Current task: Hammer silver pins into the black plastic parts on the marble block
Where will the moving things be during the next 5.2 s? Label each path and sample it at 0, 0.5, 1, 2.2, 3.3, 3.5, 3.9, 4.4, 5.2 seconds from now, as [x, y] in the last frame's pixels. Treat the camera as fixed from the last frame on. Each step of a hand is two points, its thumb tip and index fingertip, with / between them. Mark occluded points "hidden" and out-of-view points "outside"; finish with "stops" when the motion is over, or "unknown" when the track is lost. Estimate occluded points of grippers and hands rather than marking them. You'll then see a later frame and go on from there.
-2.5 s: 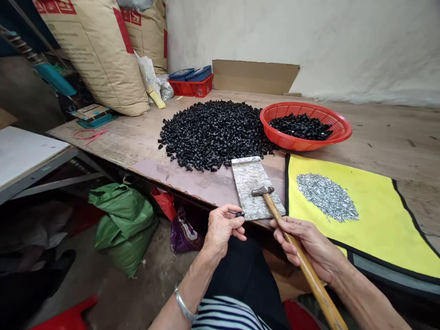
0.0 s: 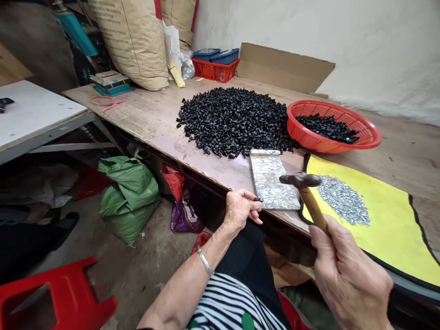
wooden-handled hammer: [320, 223] [284, 223] [311, 226] [284, 199] [284, 199] [284, 199] [280, 194] stops
small black plastic part: [258, 200] [255, 199] [257, 199] [265, 209] hidden hidden hidden hidden hidden
small black plastic part: hidden hidden hidden hidden hidden hidden hidden [229, 153] [263, 193]
left hand: [262, 204]/[255, 200] [264, 203]/[254, 200] [264, 203]/[254, 200] [271, 214]/[263, 210] [277, 220]/[272, 221] [241, 185]/[239, 187] [219, 154]/[220, 151] [229, 156]/[230, 155] [261, 185]/[261, 192]
right hand: [305, 229]/[308, 211] [297, 230]/[297, 215] [297, 232]/[303, 213] [277, 203]/[264, 207] [363, 127]/[353, 138] [306, 173]/[309, 182] [279, 195]/[281, 194] [279, 196]/[280, 197] [337, 196]/[336, 199]

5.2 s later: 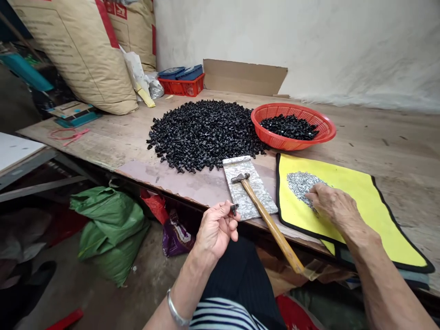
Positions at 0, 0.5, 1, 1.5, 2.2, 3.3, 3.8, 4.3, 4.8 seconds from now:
wooden-handled hammer: [263, 212] [263, 212] [263, 212] [263, 212] [263, 212] [267, 226] [273, 229] [279, 232] [261, 239]
small black plastic part: [234, 209] [243, 212] [248, 217] [239, 217] [236, 221] [232, 210] stops
tiny silver pin: hidden hidden [250, 216] hidden hidden [234, 210] stops
left hand: [231, 201]/[232, 208] [242, 206]/[240, 211] [246, 214]/[247, 217] [238, 215]/[239, 219] [238, 224]/[238, 223] [235, 208]/[232, 211] [235, 214]/[232, 214] stops
right hand: [310, 193]/[311, 196] [325, 196]/[319, 195] [255, 217]/[253, 223] [240, 214]/[241, 212] [236, 222]/[241, 223] [254, 217]/[262, 218] [266, 232]/[270, 239] [272, 244]/[268, 222] [271, 246]/[271, 229]

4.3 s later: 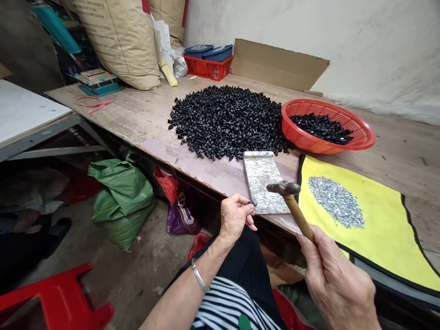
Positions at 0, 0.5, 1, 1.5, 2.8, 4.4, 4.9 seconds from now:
wooden-handled hammer: [307, 230] [284, 233] [297, 233] [279, 233] [284, 212] stops
small black plastic part: [252, 204] [252, 204] [253, 203] [252, 204] [257, 218] hidden hidden
tiny silver pin: [255, 204] [254, 204] [255, 203] hidden [261, 218] hidden hidden
left hand: [256, 205]/[251, 206] [256, 205]/[250, 207] [255, 205]/[251, 206] [255, 206]/[251, 206] [258, 221]/[254, 218] [227, 165]/[228, 164] [232, 156]/[229, 156]
right hand: [296, 240]/[296, 218] [294, 242]/[295, 225] [289, 243]/[291, 224] [283, 241]/[287, 228] [262, 224]/[259, 222] unknown

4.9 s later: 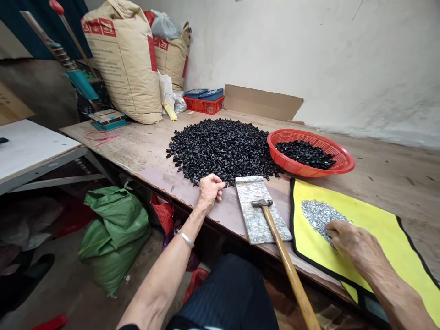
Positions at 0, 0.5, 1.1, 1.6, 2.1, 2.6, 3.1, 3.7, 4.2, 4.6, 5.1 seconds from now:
wooden-handled hammer: [279, 242] [279, 242] [279, 242] [279, 242] [279, 242] [279, 242] [279, 242] [281, 259] [292, 258] [291, 266] [279, 270]
small black plastic part: [225, 185] [230, 193] [237, 208] [257, 234] [253, 237] [252, 243] [253, 251] [246, 237] stops
tiny silver pin: hidden hidden [340, 226] [259, 231] hidden hidden hidden [248, 238] [250, 235] [250, 234] hidden
left hand: [225, 183]/[223, 183] [230, 193]/[228, 190] [241, 211]/[240, 204] [257, 232]/[255, 229] [257, 239]/[253, 236] [255, 246]/[254, 244] [258, 253]/[256, 250] [249, 234]/[244, 233] [250, 238]/[247, 235] stops
right hand: [331, 232]/[328, 236] [331, 227]/[336, 233] [343, 231]/[340, 231] [265, 232]/[265, 239] [256, 236]/[258, 233] [253, 244]/[258, 244] [256, 248]/[260, 249] [271, 248]/[278, 247] [283, 258]/[286, 268] [290, 282]/[288, 257] [285, 279]/[287, 262]

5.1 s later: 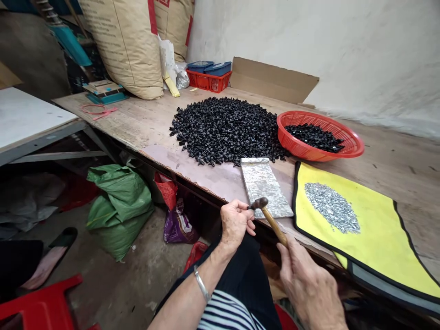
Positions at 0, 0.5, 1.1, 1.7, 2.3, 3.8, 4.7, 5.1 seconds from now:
wooden-handled hammer: [282, 238] [279, 238] [300, 242] [296, 242] [278, 209] [286, 217] stops
small black plastic part: [250, 208] [251, 208] [251, 208] [251, 207] [254, 215] [255, 221] hidden hidden
tiny silver pin: hidden hidden hidden [254, 207] [258, 216] hidden hidden hidden
left hand: [254, 211]/[251, 211] [254, 212]/[251, 211] [255, 212]/[251, 210] [255, 211]/[251, 210] [256, 218]/[249, 209] [259, 224]/[249, 217] [237, 162]/[240, 160] [235, 166]/[237, 168]
right hand: [287, 245]/[290, 232] [291, 245]/[294, 230] [293, 250]/[300, 230] [286, 249]/[292, 231] [280, 208]/[277, 212] [259, 221]/[259, 233] [323, 213]/[320, 213] [328, 212]/[324, 216]

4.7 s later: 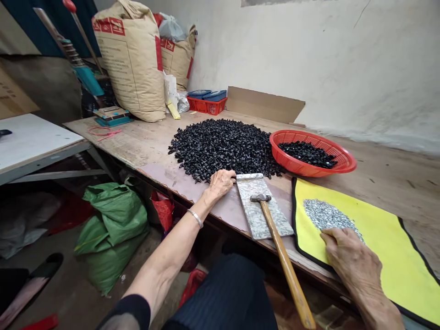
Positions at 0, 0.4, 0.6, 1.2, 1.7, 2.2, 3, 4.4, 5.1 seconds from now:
wooden-handled hammer: [277, 239] [277, 239] [277, 239] [277, 239] [277, 239] [277, 239] [277, 239] [289, 264] [297, 262]
small black plastic part: hidden hidden [229, 175] [259, 239] [255, 239] [252, 245] [258, 245] [251, 230] [251, 230]
tiny silver pin: hidden hidden hidden [264, 239] hidden hidden hidden [254, 230] [254, 230]
left hand: [234, 179]/[236, 177] [232, 183]/[233, 185] [229, 178]/[228, 180] [264, 245]/[257, 240] [263, 245]/[254, 241] [257, 250]/[255, 247] [261, 247]/[259, 246] [254, 230]/[251, 233] [254, 230]/[250, 232]
right hand: [326, 232]/[324, 232] [330, 231]/[327, 235] [339, 231]/[334, 234] [272, 241]/[268, 242] [262, 236]/[260, 234] [257, 244]/[258, 245] [262, 242]/[262, 246] [295, 275]/[291, 249] [303, 278]/[300, 247]

